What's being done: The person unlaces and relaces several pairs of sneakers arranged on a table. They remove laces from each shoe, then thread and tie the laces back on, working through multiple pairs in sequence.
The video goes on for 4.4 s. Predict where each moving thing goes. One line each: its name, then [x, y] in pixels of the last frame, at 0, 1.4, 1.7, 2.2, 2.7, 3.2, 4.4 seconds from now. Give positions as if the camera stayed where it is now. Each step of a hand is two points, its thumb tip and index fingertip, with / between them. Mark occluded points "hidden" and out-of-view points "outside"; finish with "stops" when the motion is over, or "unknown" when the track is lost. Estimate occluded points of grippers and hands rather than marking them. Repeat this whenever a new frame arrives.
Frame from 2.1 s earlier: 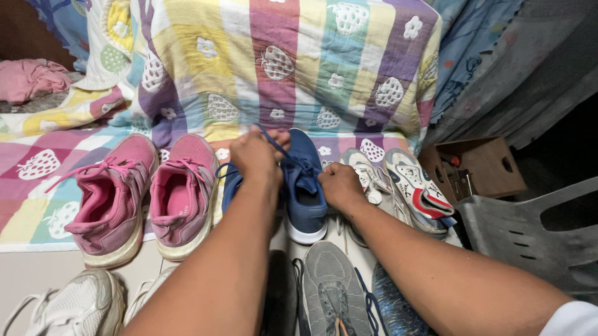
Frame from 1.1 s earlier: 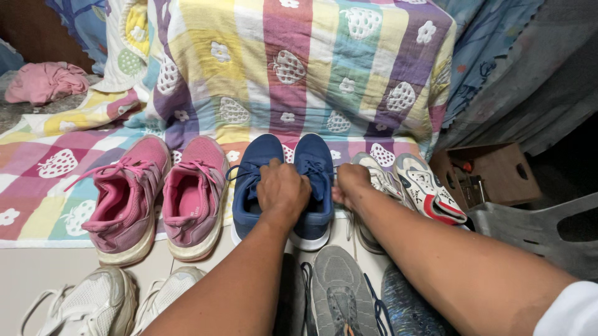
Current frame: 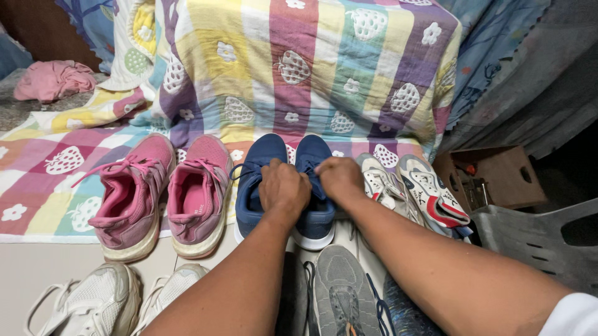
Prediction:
left hand: [302, 175]/[293, 178] [312, 171]/[310, 165] [289, 149]/[290, 153] [315, 178]/[315, 165] [270, 138]/[272, 136] [313, 171]/[310, 165] [310, 177]/[293, 169]
right hand: [322, 169]/[318, 171] [326, 178]/[329, 177] [327, 179]/[329, 177] [327, 179]/[328, 174] [326, 181]/[337, 172] [326, 180]/[340, 164] [315, 176]/[309, 163]

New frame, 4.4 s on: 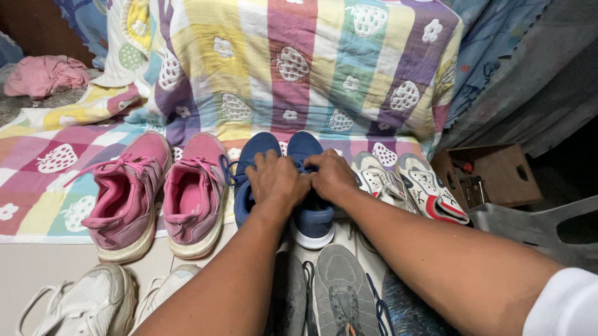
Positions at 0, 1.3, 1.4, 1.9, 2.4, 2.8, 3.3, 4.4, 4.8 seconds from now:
navy blue shoelace: [304, 166] [301, 165] [310, 165] [299, 164] [317, 166] [308, 165] [318, 169] [317, 171] [302, 159]
left hand: [307, 177]/[290, 169] [292, 172]/[282, 176] [290, 173]/[282, 177] [292, 173]/[283, 173] [287, 172]/[279, 176] [301, 166]/[295, 158] [310, 171]/[305, 162] [306, 162]/[303, 161] [256, 113]/[259, 116]
right hand: [312, 176]/[306, 162] [317, 164]/[317, 165] [333, 154]/[335, 157] [305, 175]/[305, 172] [392, 156]/[384, 152] [313, 172]/[335, 162] [324, 177]/[328, 180] [325, 177]/[332, 180] [326, 177]/[333, 174]

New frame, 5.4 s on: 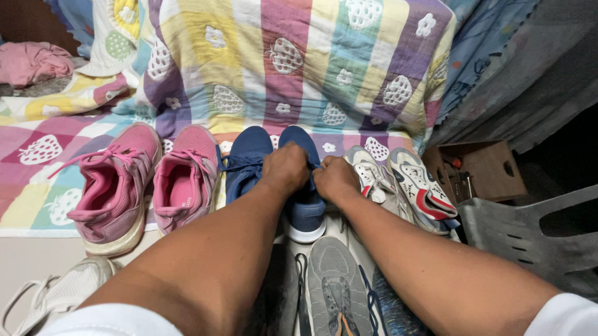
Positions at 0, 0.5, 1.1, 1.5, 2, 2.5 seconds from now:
navy blue shoelace: [311, 165] [299, 154] [288, 155] [294, 162] [304, 154] [300, 154]
left hand: [303, 164]/[304, 159] [288, 132]/[290, 138] [270, 136]/[249, 122] [299, 180]/[276, 164] [285, 160]/[277, 160] [285, 159]/[275, 163]
right hand: [316, 172]/[323, 173] [319, 172]/[326, 174] [309, 171]/[309, 154] [297, 163]/[300, 162] [318, 148]/[323, 136] [310, 144]/[317, 147]

